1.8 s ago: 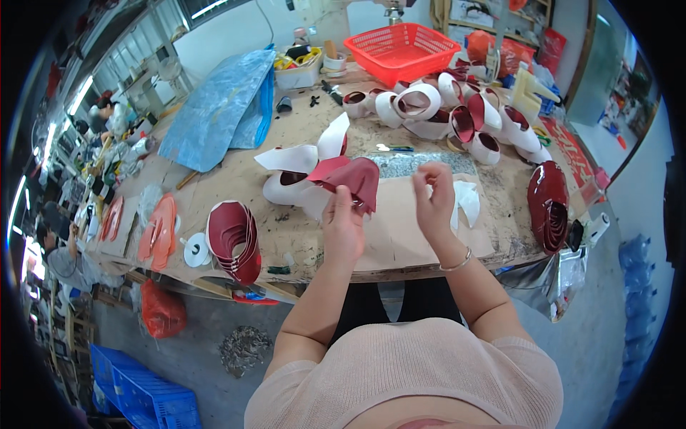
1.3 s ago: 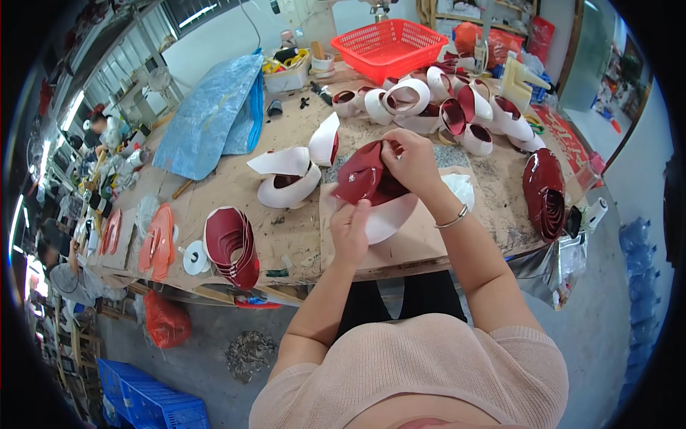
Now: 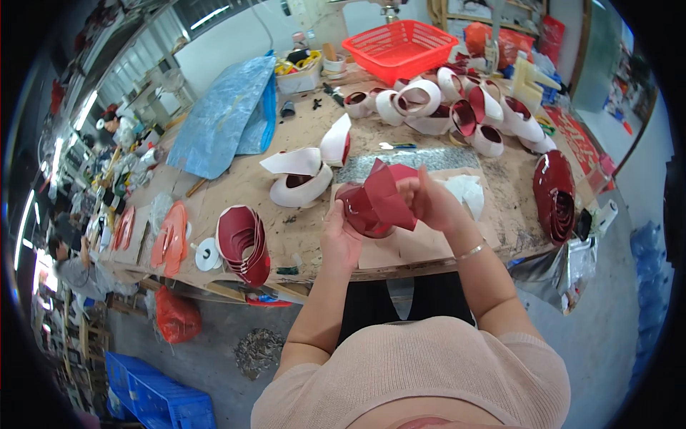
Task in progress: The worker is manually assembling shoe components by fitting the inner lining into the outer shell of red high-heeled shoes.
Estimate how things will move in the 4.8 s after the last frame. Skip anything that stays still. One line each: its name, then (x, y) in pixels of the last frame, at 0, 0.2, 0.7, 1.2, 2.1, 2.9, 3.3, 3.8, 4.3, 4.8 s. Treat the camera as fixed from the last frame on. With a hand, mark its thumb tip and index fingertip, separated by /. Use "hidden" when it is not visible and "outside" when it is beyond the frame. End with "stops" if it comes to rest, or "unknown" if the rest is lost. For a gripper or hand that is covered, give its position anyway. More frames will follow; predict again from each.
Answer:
glossy red shoe upper with lining: (377, 201) (380, 196) (395, 212) (418, 139) (405, 184) (403, 185) (403, 180) (409, 174) (392, 186) (391, 183)
left hand: (339, 202)/(355, 191) (343, 195)/(360, 184) (339, 191)/(355, 180) (388, 214)/(386, 188) (399, 220)/(397, 216) (409, 223)/(391, 217) (408, 222)/(393, 213) (396, 217)/(398, 213) (386, 225)/(391, 212) (373, 223)/(376, 214)
right hand: (404, 182)/(392, 187) (406, 187)/(396, 188) (410, 193)/(398, 191) (409, 204)/(407, 200) (421, 218)/(424, 210) (417, 218)/(420, 212) (417, 210)/(415, 200) (414, 235)/(412, 223) (414, 236)/(409, 224) (404, 241)/(400, 225)

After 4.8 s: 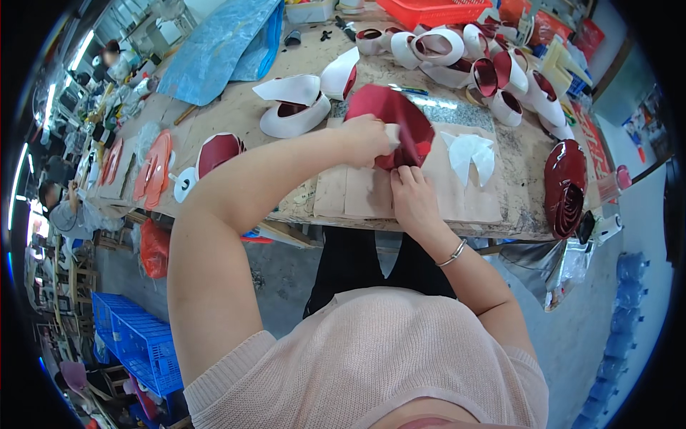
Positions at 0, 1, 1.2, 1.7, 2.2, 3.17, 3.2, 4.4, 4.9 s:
glossy red shoe upper with lining: (393, 127) (388, 128) (370, 140) (372, 135) (429, 138) (418, 139) stops
left hand: (367, 166)/(372, 157) (360, 166)/(368, 158) (355, 170)/(356, 162) (365, 169)/(369, 161) (397, 159)/(400, 154) (381, 152)/(381, 151) (380, 152)/(380, 151) (427, 192)/(422, 164) (442, 204)/(443, 174)
right hand: (398, 192)/(396, 174) (390, 189)/(384, 169) (388, 188)/(381, 170) (397, 186)/(388, 170) (426, 191)/(424, 170) (387, 185)/(396, 165) (387, 185)/(396, 165) (450, 193)/(445, 176) (463, 165)/(460, 153)

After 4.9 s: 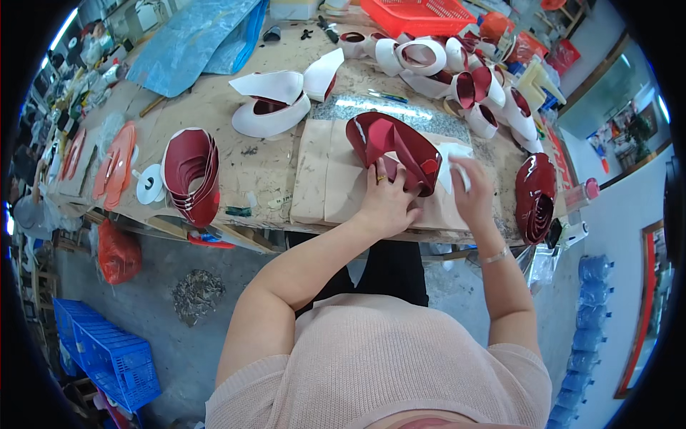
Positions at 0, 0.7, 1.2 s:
glossy red shoe upper with lining: (394, 150) (378, 135) (367, 138)
left hand: (418, 211)/(419, 182) (336, 187)/(339, 183) (336, 201)/(346, 190)
right hand: (443, 174)/(440, 162) (374, 176)/(361, 161) (358, 180)/(364, 178)

